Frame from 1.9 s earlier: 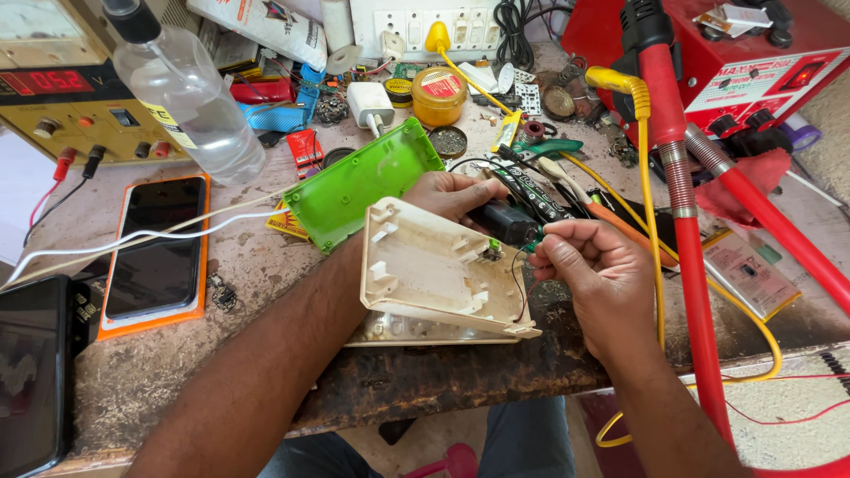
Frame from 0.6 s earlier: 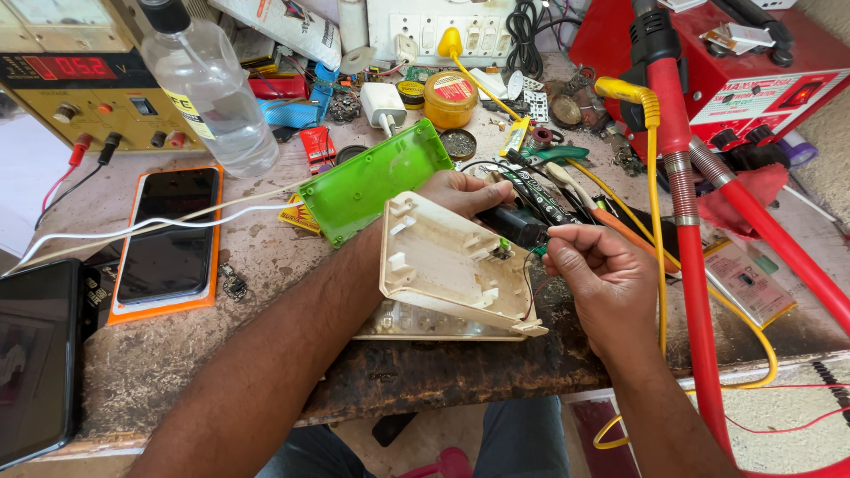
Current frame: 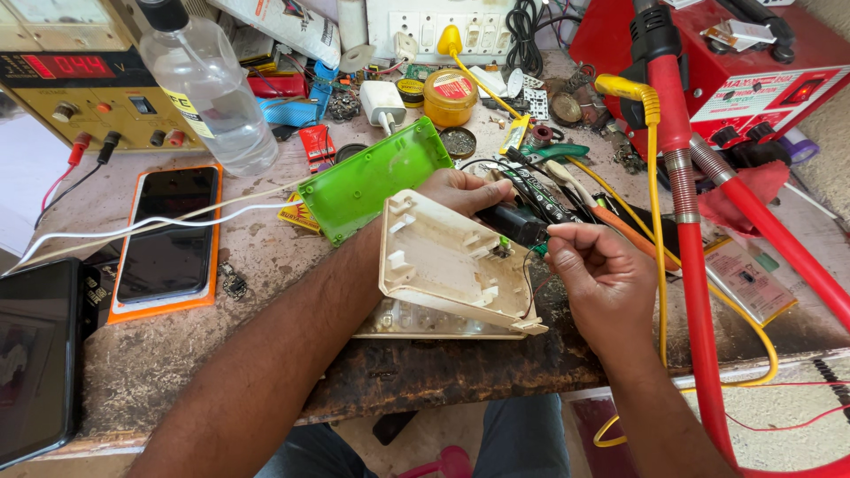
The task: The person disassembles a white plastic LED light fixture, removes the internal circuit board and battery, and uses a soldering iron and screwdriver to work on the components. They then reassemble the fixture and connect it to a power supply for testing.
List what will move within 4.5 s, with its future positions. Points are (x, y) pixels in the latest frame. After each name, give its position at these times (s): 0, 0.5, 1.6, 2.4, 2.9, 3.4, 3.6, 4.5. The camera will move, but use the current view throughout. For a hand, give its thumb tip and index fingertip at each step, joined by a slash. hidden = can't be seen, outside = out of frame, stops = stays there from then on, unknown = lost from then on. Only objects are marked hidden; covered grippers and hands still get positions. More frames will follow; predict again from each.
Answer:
black rectangular battery: (513, 222) (514, 222) (517, 223) (515, 219) (502, 180) (487, 176) (486, 181) (487, 188)
yellow soldering iron: (619, 85) (619, 85) (619, 85) (619, 85) (619, 85) (619, 85) (619, 85) (727, 281)
green-handled screwdriver: (542, 247) (544, 247) (547, 245) (544, 246) (523, 235) (544, 251) stops
left hand: (508, 188)/(511, 210) (513, 186)/(508, 212) (510, 187)/(507, 211) (507, 184)/(509, 199) (487, 157)/(493, 133) (474, 148)/(480, 129) (471, 153)/(480, 136) (469, 158)/(480, 151)
right hand: (555, 244)/(554, 231) (554, 242)/(557, 225) (557, 245)/(559, 227) (558, 242)/(565, 221) (536, 233)/(534, 218) (557, 186)/(571, 164) (565, 114)/(612, 101) (792, 306)/(763, 299)

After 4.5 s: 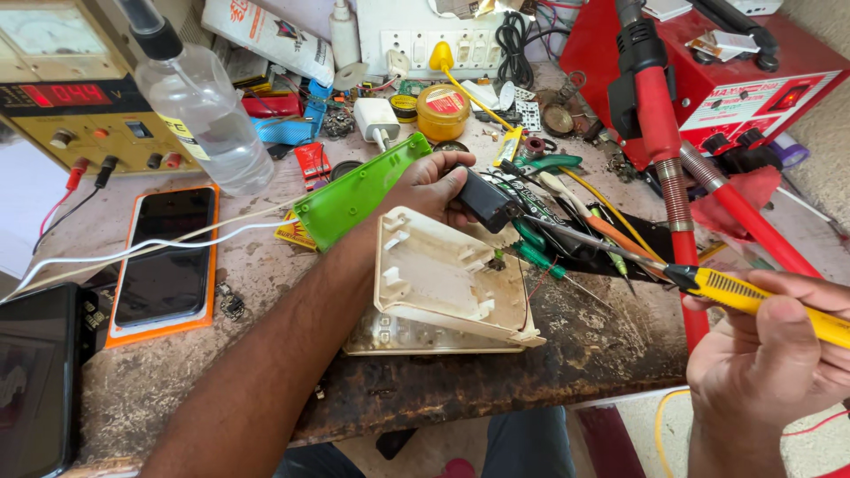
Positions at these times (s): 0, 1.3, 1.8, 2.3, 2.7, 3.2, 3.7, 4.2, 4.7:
white folding LED lamp: (448, 283) (448, 283) (448, 283) (444, 283) (465, 294) (502, 270) (531, 284) (482, 298) (393, 280)
black rectangular battery: (483, 199) (474, 167) (470, 171) (478, 191) (480, 212) (455, 225) stops
yellow soldering iron: (724, 288) (742, 150) (629, 55) (611, 91) stops
left hand: (465, 170)/(475, 162) (467, 173)/(439, 162) (469, 182)/(450, 166) (462, 215)/(442, 206) (461, 232)/(455, 220) (469, 303)/(438, 229) (450, 387)/(399, 279) (411, 343)/(350, 253) (242, 258)/(251, 203)
right hand: (790, 311)/(761, 304) (748, 148)/(755, 144) (608, 55)/(621, 58) (470, 346)/(483, 215) (476, 347)/(496, 234) (507, 325)/(544, 219) (564, 321)/(568, 206) (531, 313)/(557, 226) (499, 316)/(557, 222)

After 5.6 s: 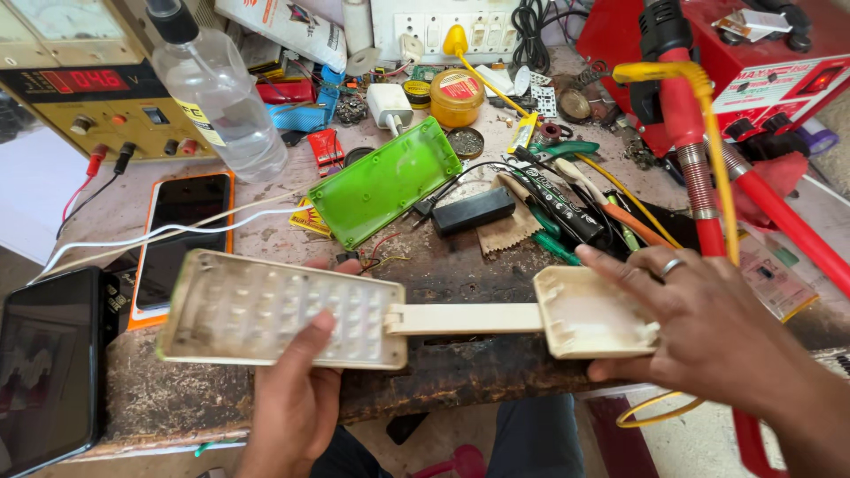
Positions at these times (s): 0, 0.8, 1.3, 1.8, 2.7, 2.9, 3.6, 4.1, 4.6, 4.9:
white folding LED lamp: (432, 319) (479, 302) (509, 306) (507, 312) (467, 322) stops
green-handled screwdriver: (558, 250) (531, 233) (513, 217) (506, 228) (409, 279) (436, 306) (428, 273) (446, 269) (463, 271) (375, 264)
left hand: (312, 311)/(313, 264) (277, 303)/(234, 255) (324, 319)/(279, 269) (372, 359)/(275, 265) (405, 292)/(396, 252) (426, 329)/(424, 293) (436, 285)/(437, 261) (449, 281)/(451, 259) (460, 278)/(467, 260) (419, 267)/(393, 226)
right hand: (600, 379)/(589, 252) (541, 252)/(551, 226) (513, 222)/(530, 177) (502, 237)/(522, 190) (475, 277)/(456, 250) (496, 298)/(466, 281) (510, 224)/(530, 199) (485, 250)/(499, 219) (511, 230)/(508, 223) (445, 265)/(419, 209)

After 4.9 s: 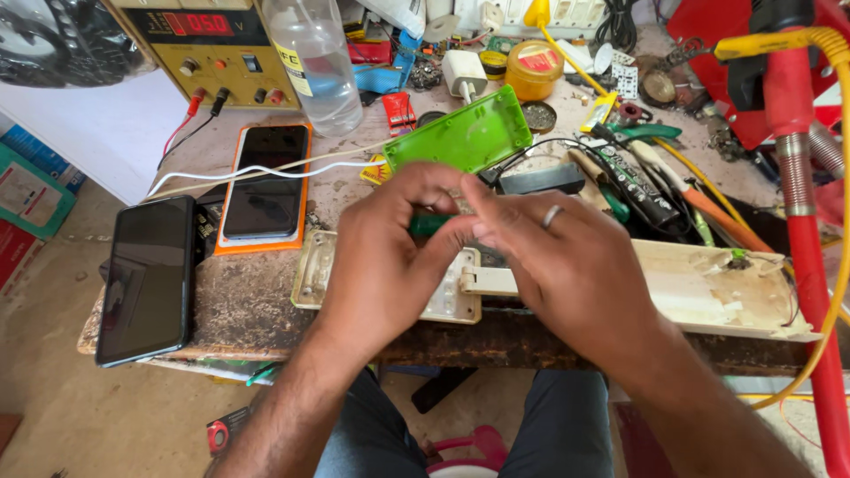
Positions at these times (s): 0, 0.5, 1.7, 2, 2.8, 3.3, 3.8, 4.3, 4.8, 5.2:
white folding LED lamp: (505, 281) (530, 283) (548, 275) (548, 275) (548, 274) (542, 273) (548, 272) (541, 269) (528, 267) (525, 268)
green-handled screwdriver: (436, 224) (539, 187) (532, 204) (535, 196) (529, 191) (532, 193) (583, 207) (593, 242) (553, 243) (544, 242)
left hand: (478, 233)/(457, 190) (493, 337)/(476, 259) (486, 278)/(480, 228) (457, 269)/(482, 225) (485, 284)/(491, 266) (481, 284)/(493, 262) (483, 284)/(495, 254) (481, 314)/(484, 284) (487, 315)/(489, 290) (486, 316)/(498, 292)
right hand: (503, 235)/(486, 174) (527, 214)/(555, 156) (527, 182)/(547, 156) (529, 191)/(534, 157) (531, 196)/(535, 153) (533, 207)/(546, 144) (570, 229)/(613, 162) (582, 257)/(636, 196) (546, 264)/(578, 206) (523, 262)/(568, 198)

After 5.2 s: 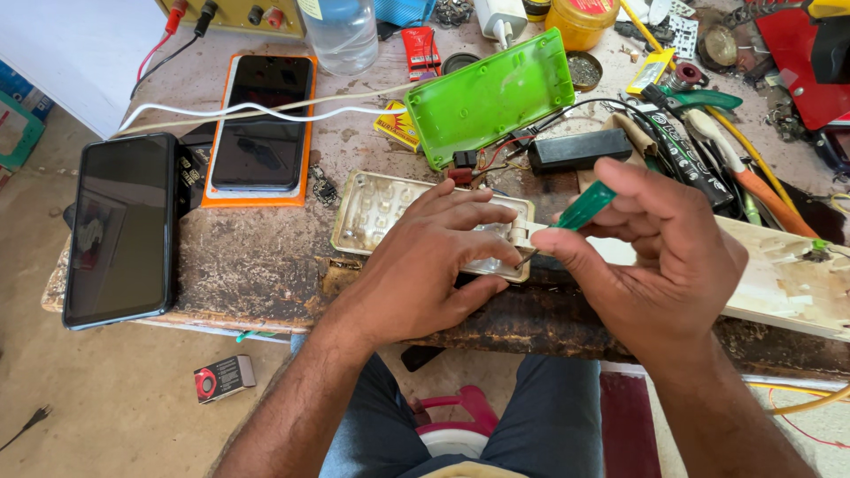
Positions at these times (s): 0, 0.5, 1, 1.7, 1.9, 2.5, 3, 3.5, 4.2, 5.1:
white folding LED lamp: (545, 242) (560, 243) (564, 244) (556, 244) (539, 235) (572, 241) (562, 238) (483, 236) (492, 243) (493, 239)
green-handled screwdriver: (574, 216) (563, 223) (559, 223) (556, 231) (557, 225) (673, 197) (661, 190) (464, 162) (437, 218) (435, 193)
left hand: (496, 289)/(512, 265) (495, 291)/(512, 262) (497, 290)/(510, 263) (498, 289)/(508, 263) (500, 277)/(508, 260) (522, 270)/(515, 243) (453, 244)/(446, 198) (409, 261)/(333, 141) (433, 272)/(428, 235) (423, 265)/(421, 240)
right hand: (546, 236)/(608, 169) (579, 230)/(575, 185) (573, 228)/(574, 175) (558, 244)/(569, 181) (556, 236)/(565, 175) (674, 204)/(737, 156) (649, 200)/(730, 150) (461, 176)/(475, 121) (446, 203)/(434, 175) (456, 195)/(430, 144)

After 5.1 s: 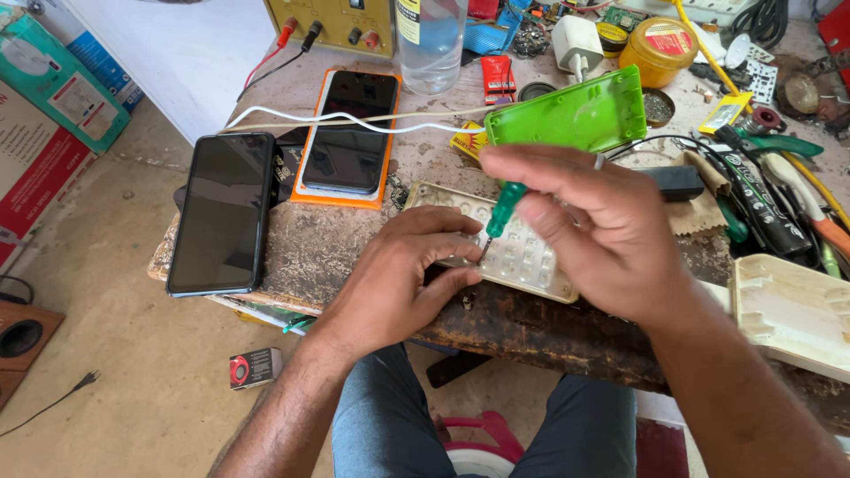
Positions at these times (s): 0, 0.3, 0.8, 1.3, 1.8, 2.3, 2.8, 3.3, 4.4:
white folding LED lamp: (547, 260) (552, 245) (550, 246) (611, 271) (577, 262) (609, 268) (586, 262) (576, 264) (576, 269)
green-handled screwdriver: (503, 210) (499, 214) (490, 212) (489, 222) (573, 204) (743, 245) (567, 154) (534, 148) (509, 146)
left hand: (475, 279)/(475, 254) (472, 272)/(471, 256) (471, 269)/(474, 249) (470, 268)/(469, 249) (471, 262)/(465, 255) (584, 312)/(585, 299) (496, 246)/(482, 177) (508, 257)/(479, 200) (489, 214)/(481, 204)
right hand: (522, 214)/(504, 163) (498, 231)/(492, 175) (495, 235)/(489, 177) (497, 235)/(486, 177) (580, 202)/(601, 159) (756, 247)/(819, 225) (562, 160)/(587, 109) (526, 155)/(546, 103) (511, 133)/(504, 91)

